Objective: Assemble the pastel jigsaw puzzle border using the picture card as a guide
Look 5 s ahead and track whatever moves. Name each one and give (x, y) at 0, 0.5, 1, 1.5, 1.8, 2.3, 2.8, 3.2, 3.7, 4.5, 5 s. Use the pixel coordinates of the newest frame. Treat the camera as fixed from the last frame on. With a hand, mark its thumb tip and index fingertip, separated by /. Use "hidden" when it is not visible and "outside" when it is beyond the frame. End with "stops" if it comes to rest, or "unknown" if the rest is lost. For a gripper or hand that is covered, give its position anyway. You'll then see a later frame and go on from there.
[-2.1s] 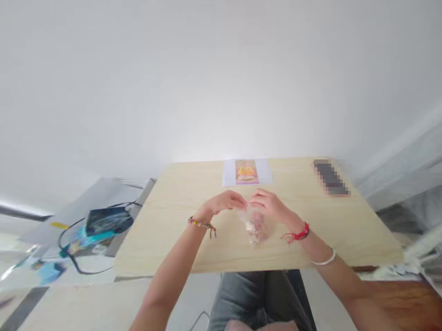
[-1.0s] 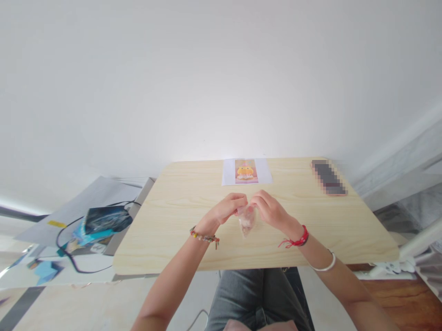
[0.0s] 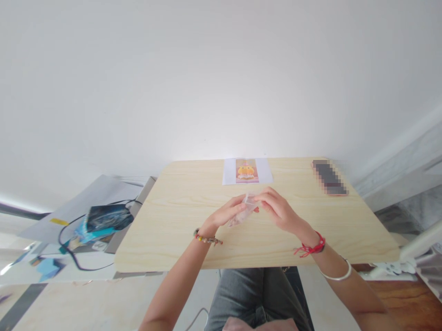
clear plastic bag: (243, 211) (245, 206) (242, 200) (242, 201) (243, 198) (240, 199) (241, 196) (240, 195) (242, 192) (241, 188) (226, 189)
pile of pastel puzzle pieces: (242, 213) (243, 211) (234, 202) (238, 200) (240, 199) (243, 202) (249, 201) stops
left hand: (247, 206)/(259, 204) (250, 221)/(253, 198) (229, 209)/(237, 192) (229, 202)/(240, 194) (228, 200)/(241, 192) (220, 198)/(237, 188) (225, 192)/(238, 186) (224, 190)/(237, 185) (226, 192)/(240, 186) (225, 189)/(241, 182) (218, 198)/(223, 179)
right hand: (262, 204)/(252, 203) (257, 202)/(256, 204) (258, 191)/(256, 193) (257, 195)/(256, 197) (254, 200)/(252, 191) (255, 195)/(255, 194) (257, 194)/(257, 194) (258, 194)/(258, 195) (259, 195)/(258, 195) (259, 195)/(258, 196) (252, 206)/(251, 195)

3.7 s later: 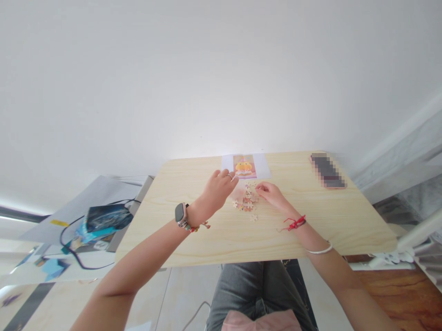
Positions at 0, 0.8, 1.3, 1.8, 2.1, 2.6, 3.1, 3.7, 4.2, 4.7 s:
clear plastic bag: (239, 188) (238, 184) (224, 186) (242, 207) (247, 212) (247, 211) (247, 199) (242, 194) (238, 195) (208, 182)
left hand: (223, 188)/(237, 182) (222, 186)/(238, 178) (215, 195)/(220, 176) (238, 200)/(235, 186) (243, 193)/(242, 195) (247, 196)/(244, 193) (248, 200)/(249, 197) (240, 196)/(238, 195) (235, 196)/(233, 193) unknown
right hand: (256, 190)/(256, 191) (257, 190)/(256, 192) (250, 202)/(248, 191) (253, 195)/(256, 201) (253, 198)/(255, 201) (252, 199)/(258, 202) (255, 185)/(256, 190) (250, 192)/(253, 198) (250, 189)/(252, 196) (263, 194)/(262, 200)

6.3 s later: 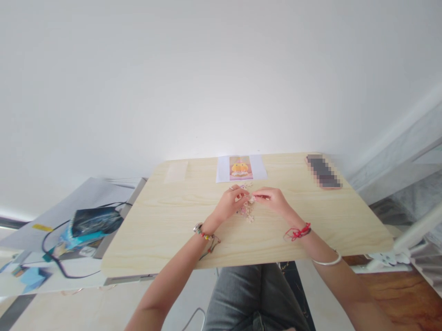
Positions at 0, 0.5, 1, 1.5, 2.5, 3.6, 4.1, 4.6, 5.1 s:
cream puzzle piece: (251, 198) (251, 197) (258, 194) (270, 192) hidden hidden hidden hidden hidden
pastel puzzle piece: hidden hidden hidden hidden (252, 198) (271, 193) hidden hidden hidden
grey-green puzzle piece: hidden hidden hidden hidden hidden hidden (251, 182) (248, 188) (253, 199)
left hand: (248, 198)/(249, 197) (245, 198)/(248, 198) (250, 197)/(252, 198) (245, 195)/(246, 195) (248, 196)/(250, 197) (265, 196)/(265, 198) (230, 202)/(230, 201) (245, 198)/(244, 189) (251, 204)/(251, 198)
right hand: (255, 198)/(250, 196) (255, 197)/(252, 196) (263, 195)/(260, 199) (273, 193)/(270, 196) (254, 195)/(258, 204) (274, 198)/(273, 196) (252, 185)/(251, 186) (252, 187)/(251, 193) (260, 200)/(257, 201)

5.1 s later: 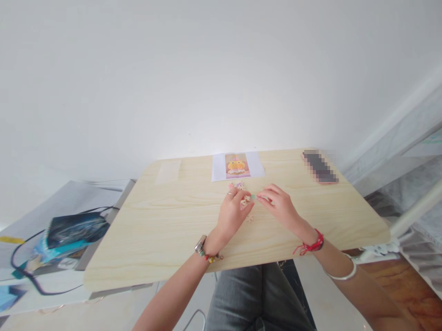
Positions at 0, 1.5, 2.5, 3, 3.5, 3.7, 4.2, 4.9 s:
yellowish puzzle piece: hidden (250, 198) (255, 203) (273, 193) hidden hidden hidden hidden
pink puzzle piece: hidden hidden hidden hidden hidden hidden (250, 203) (256, 196)
left hand: (250, 203)/(250, 196) (236, 207)/(239, 201) (250, 205)/(250, 207) (254, 200)/(255, 198) (237, 209)/(240, 205) (241, 210)/(243, 209) (244, 206)/(245, 204) (252, 200)/(253, 196)
right hand: (260, 198)/(256, 199) (253, 197)/(250, 201) (260, 207)/(257, 207) (277, 195)/(276, 198) (259, 204)/(256, 202) (254, 205)/(253, 205) (253, 205)/(253, 206) (259, 196)/(255, 201)

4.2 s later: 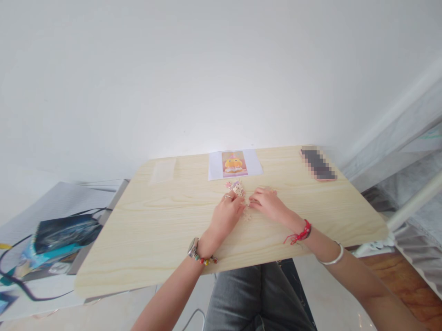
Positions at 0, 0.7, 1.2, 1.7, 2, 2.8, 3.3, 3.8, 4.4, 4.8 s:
pink puzzle piece: (247, 202) (253, 195) (259, 198) (271, 190) (272, 190) hidden hidden hidden hidden hidden
pale pink puzzle piece: hidden hidden hidden hidden hidden hidden (253, 202) (251, 201) (266, 195) (276, 193)
left hand: (242, 206)/(243, 203) (250, 199)/(251, 195) (255, 201)/(256, 201) (265, 192)/(266, 193) (251, 197)/(252, 196) (241, 209)/(243, 205) (247, 202)/(250, 204) (244, 200)/(246, 201) (259, 197)/(260, 199) (269, 195)/(270, 196)
right hand: (251, 204)/(251, 205) (256, 195)/(253, 200) (267, 197)/(261, 199) (277, 188)/(273, 191) (277, 189)/(273, 191) (252, 198)/(252, 203) (253, 200)/(255, 207) (258, 201)/(255, 204) (272, 198)/(267, 200) (280, 194)/(276, 196)

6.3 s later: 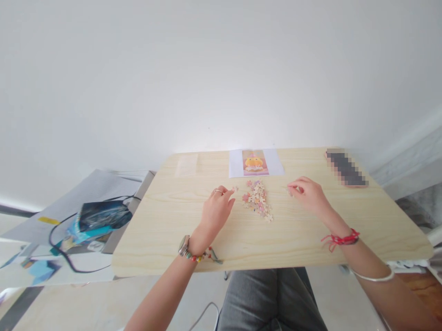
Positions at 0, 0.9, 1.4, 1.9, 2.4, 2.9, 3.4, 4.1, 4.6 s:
orange puzzle piece: hidden hidden hidden (266, 194) (270, 197) (270, 202) (246, 195) (232, 189) (233, 188)
left hand: (232, 200)/(234, 194) (243, 201)/(245, 198) (249, 196)/(251, 194) (255, 195)/(257, 197) (262, 200)/(267, 195) (265, 205)/(267, 200) (242, 200)/(243, 195) (230, 193)/(232, 189) (248, 202)/(251, 199)
right hand: (288, 188)/(286, 189) (283, 194)/(277, 190) (262, 193)/(262, 195) (267, 195)/(269, 198) (280, 199)/(272, 201) (277, 203)/(270, 199) (250, 198)/(248, 197) (256, 186)/(253, 188) (256, 197)/(257, 200)

